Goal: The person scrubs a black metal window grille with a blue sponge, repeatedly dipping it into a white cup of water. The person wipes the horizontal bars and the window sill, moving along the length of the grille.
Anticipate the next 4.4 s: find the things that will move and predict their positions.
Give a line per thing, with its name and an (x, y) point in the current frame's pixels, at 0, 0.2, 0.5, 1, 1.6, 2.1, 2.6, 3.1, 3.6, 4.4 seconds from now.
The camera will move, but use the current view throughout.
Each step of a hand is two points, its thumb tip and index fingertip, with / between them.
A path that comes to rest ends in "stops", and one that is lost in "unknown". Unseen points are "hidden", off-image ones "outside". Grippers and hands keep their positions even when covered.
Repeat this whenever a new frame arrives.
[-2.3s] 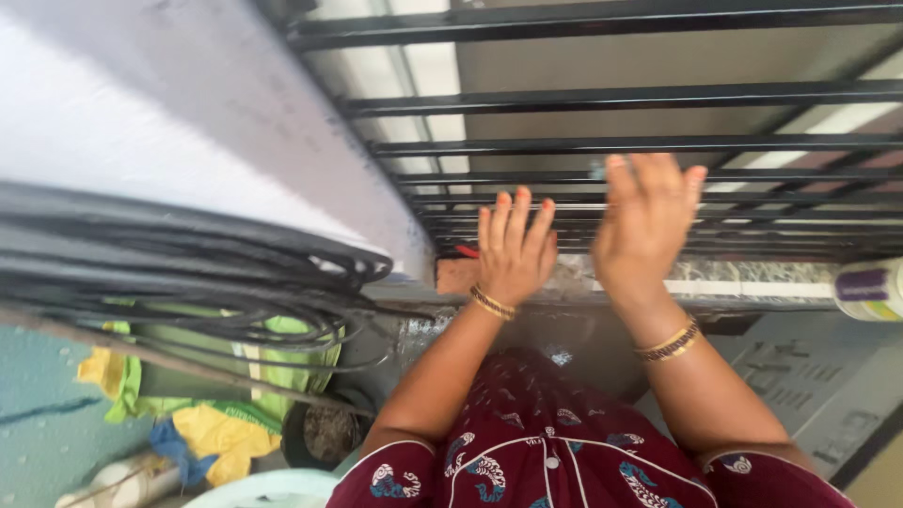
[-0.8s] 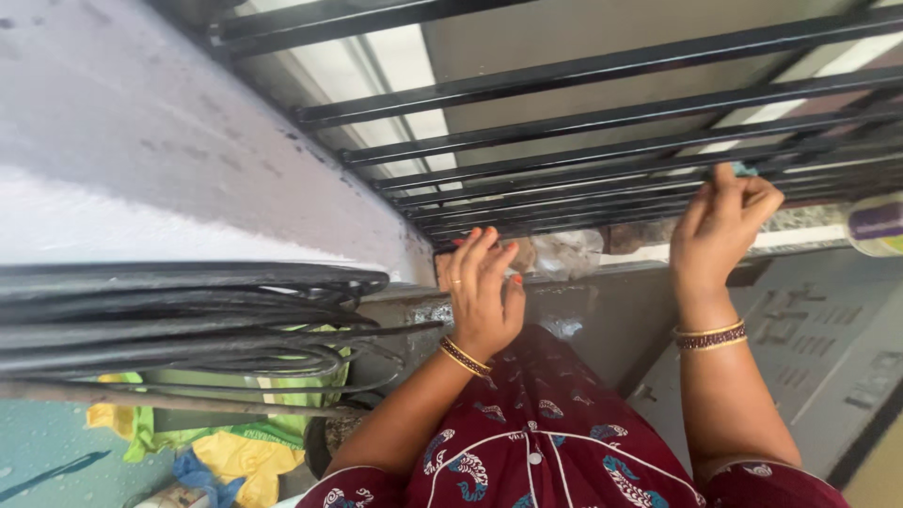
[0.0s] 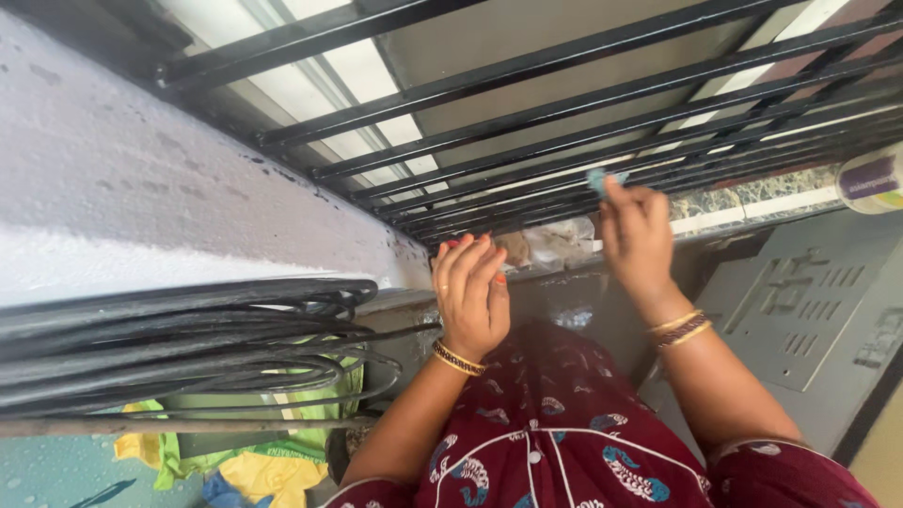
small blue sponge: (604, 179) (557, 199) (621, 183) (738, 155) (673, 178) (684, 183) (672, 203) (632, 204) outside outside
left hand: (498, 278)/(500, 251) (542, 258)/(553, 227) (580, 228)/(584, 182) (647, 185)/(639, 131) (673, 159)/(631, 145) (664, 165)/(639, 151) (666, 165)/(636, 152) (669, 159)/(631, 144) (678, 150)/(641, 132) (687, 140)/(653, 124)
right hand: (604, 207)/(608, 178) (560, 229)/(559, 204) (579, 217)/(579, 193) (733, 173)/(747, 146) (672, 192)/(682, 178) (676, 191)/(687, 190) (674, 210)/(673, 211) (644, 208)/(647, 208) outside outside

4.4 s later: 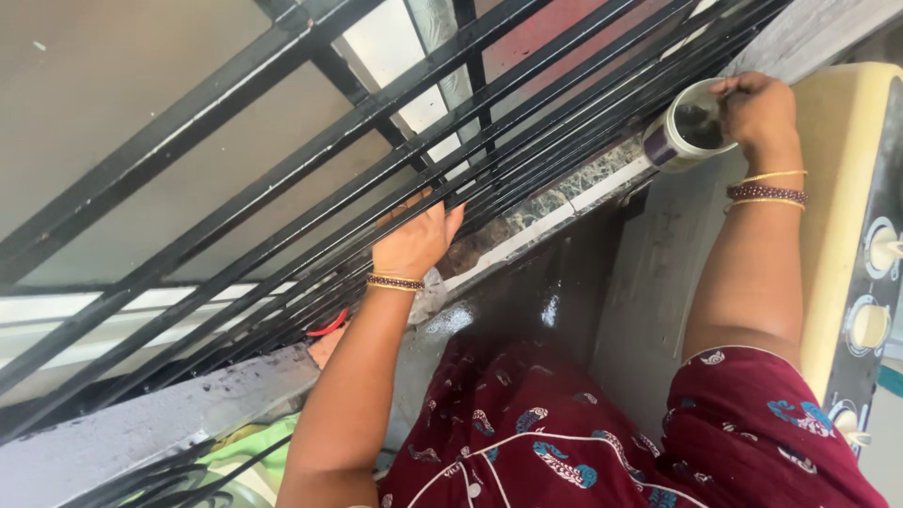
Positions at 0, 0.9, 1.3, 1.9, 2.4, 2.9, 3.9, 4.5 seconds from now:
small blue sponge: (722, 96) (712, 109) (706, 116) (623, 198) (510, 192) (488, 192) (590, 108) (547, 147)
left hand: (464, 200)/(429, 193) (464, 198)/(434, 189) (462, 199)/(432, 187) (456, 198)/(428, 191) (450, 202)/(421, 193) (448, 201)/(419, 184) (443, 196)/(415, 198) (440, 196)/(416, 197)
right hand: (733, 94)/(717, 95) (778, 30)/(752, 74) (711, 133)/(717, 112) (605, 206)/(631, 208) (514, 184)/(525, 177) (514, 200)/(495, 174) (572, 116)/(593, 106) (537, 141)/(550, 140)

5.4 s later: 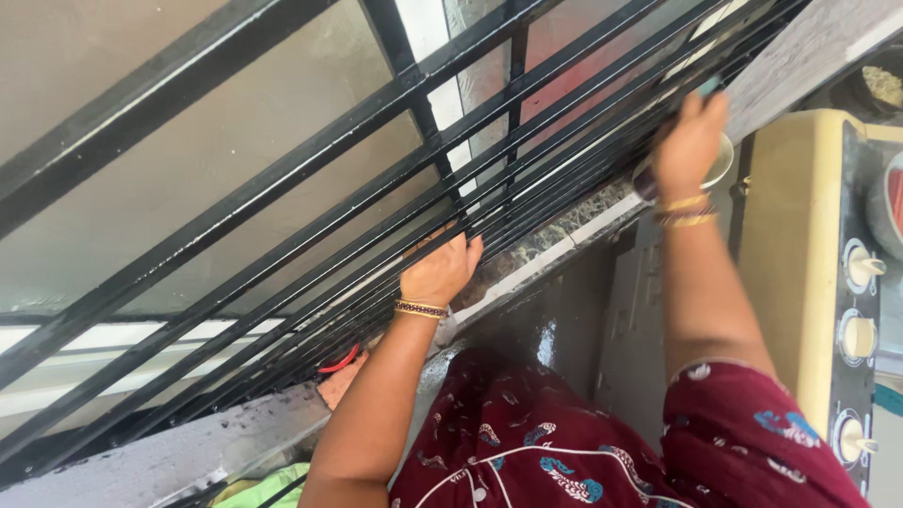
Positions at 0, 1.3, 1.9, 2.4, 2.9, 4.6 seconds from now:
small blue sponge: (707, 89) (533, 167) (782, 1) (595, 129) hidden hidden
right hand: (678, 122)/(686, 101) (545, 196)/(531, 161) (785, 37)/(786, 3) (611, 142)/(619, 120) unknown

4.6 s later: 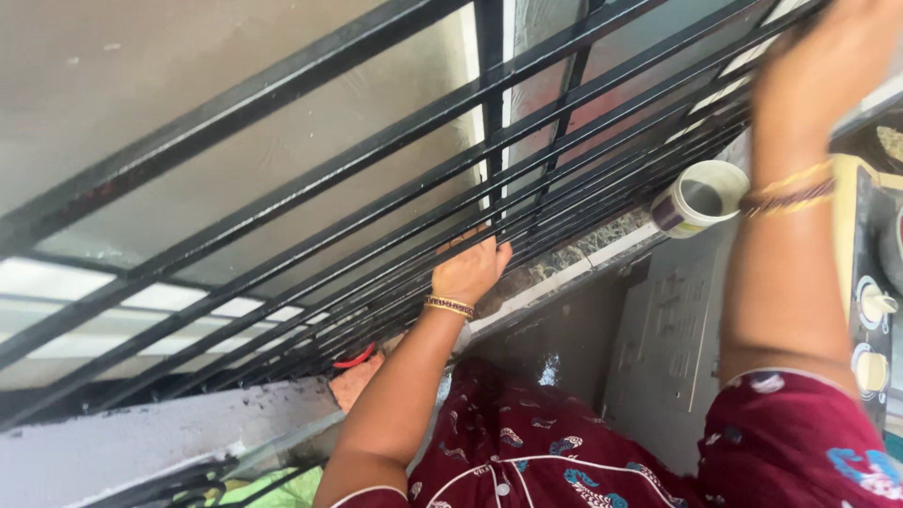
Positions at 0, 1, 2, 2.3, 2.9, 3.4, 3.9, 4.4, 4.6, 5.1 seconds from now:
small blue sponge: hidden (493, 202) (273, 293) (160, 339) (561, 226) (235, 325) (503, 239) (456, 257) (320, 297) (297, 317)
left hand: (505, 235)/(482, 235) (493, 270)/(493, 238) (429, 329)/(424, 290) (432, 323)/(413, 290) (421, 336)/(420, 293) (445, 327)/(423, 292) (405, 336)/(379, 301) (393, 364)/(346, 334) (389, 392)/(340, 375) (379, 404)/(334, 389)

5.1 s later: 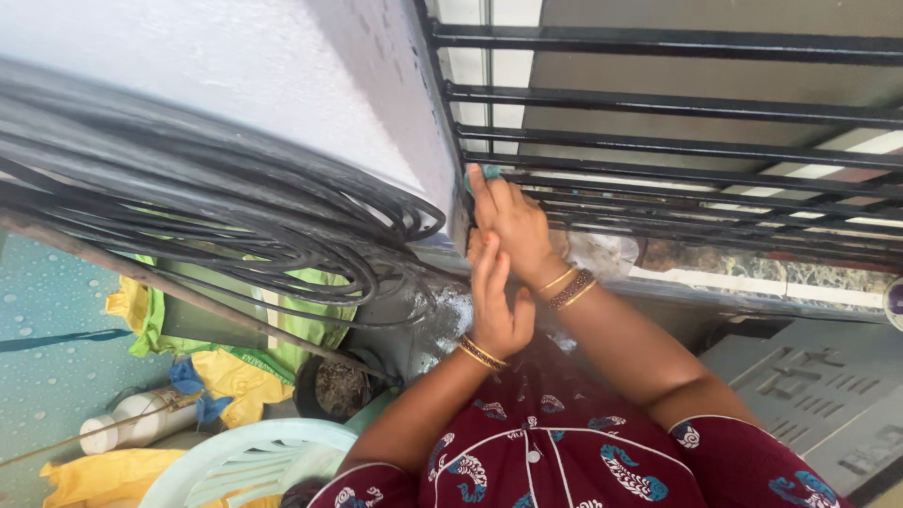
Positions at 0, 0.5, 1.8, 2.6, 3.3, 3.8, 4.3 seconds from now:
small blue sponge: (484, 175) (768, 197) (718, 210) (554, 202) (515, 214) (548, 209) hidden
left hand: (520, 289)/(501, 252) (530, 274)/(516, 227) (548, 263)/(533, 223) (521, 268)/(491, 223) (511, 272)/(480, 228) (522, 273)/(490, 236) (562, 267)/(544, 233)
right hand: (481, 205)/(473, 163) (747, 223)/(762, 195) (726, 211)/(729, 222) (560, 220)/(561, 199) (524, 238)/(514, 213) (559, 237)/(549, 215) (611, 229)/(610, 212)

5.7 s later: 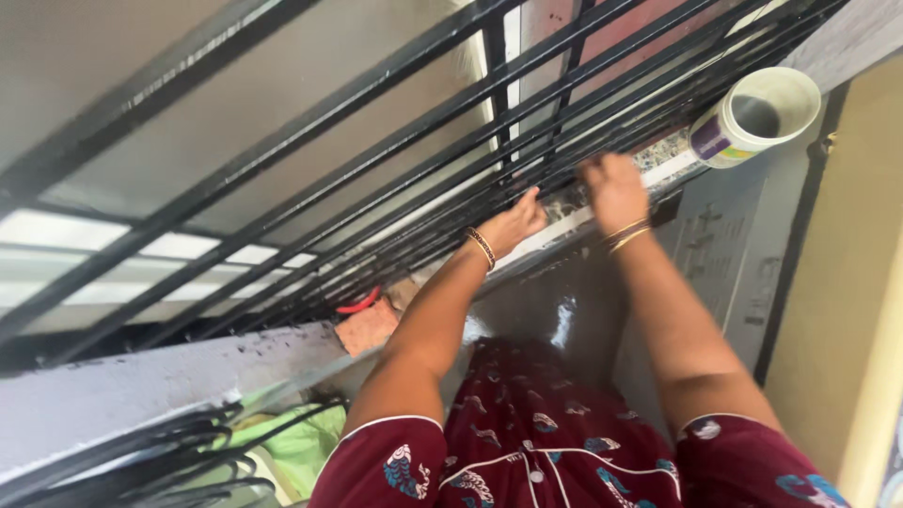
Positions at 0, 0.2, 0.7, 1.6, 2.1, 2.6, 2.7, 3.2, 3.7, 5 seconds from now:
small blue sponge: hidden (671, 125) (694, 111) (684, 94) (609, 176) (691, 129) (708, 119) (799, 68) (882, 27) outside
left hand: (523, 230)/(528, 201) (517, 232)/(534, 207) (517, 227)/(532, 202) (510, 218)/(531, 197) (520, 217)/(547, 197) stops
right hand: (593, 172)/(593, 163) (664, 123)/(675, 127) (683, 132)/(692, 110) (677, 115)/(686, 91) (616, 188)/(614, 163) (757, 88)/(757, 85) (753, 98)/(751, 96) (803, 77)/(803, 61) (886, 30)/(881, 14) (749, 9)/outside

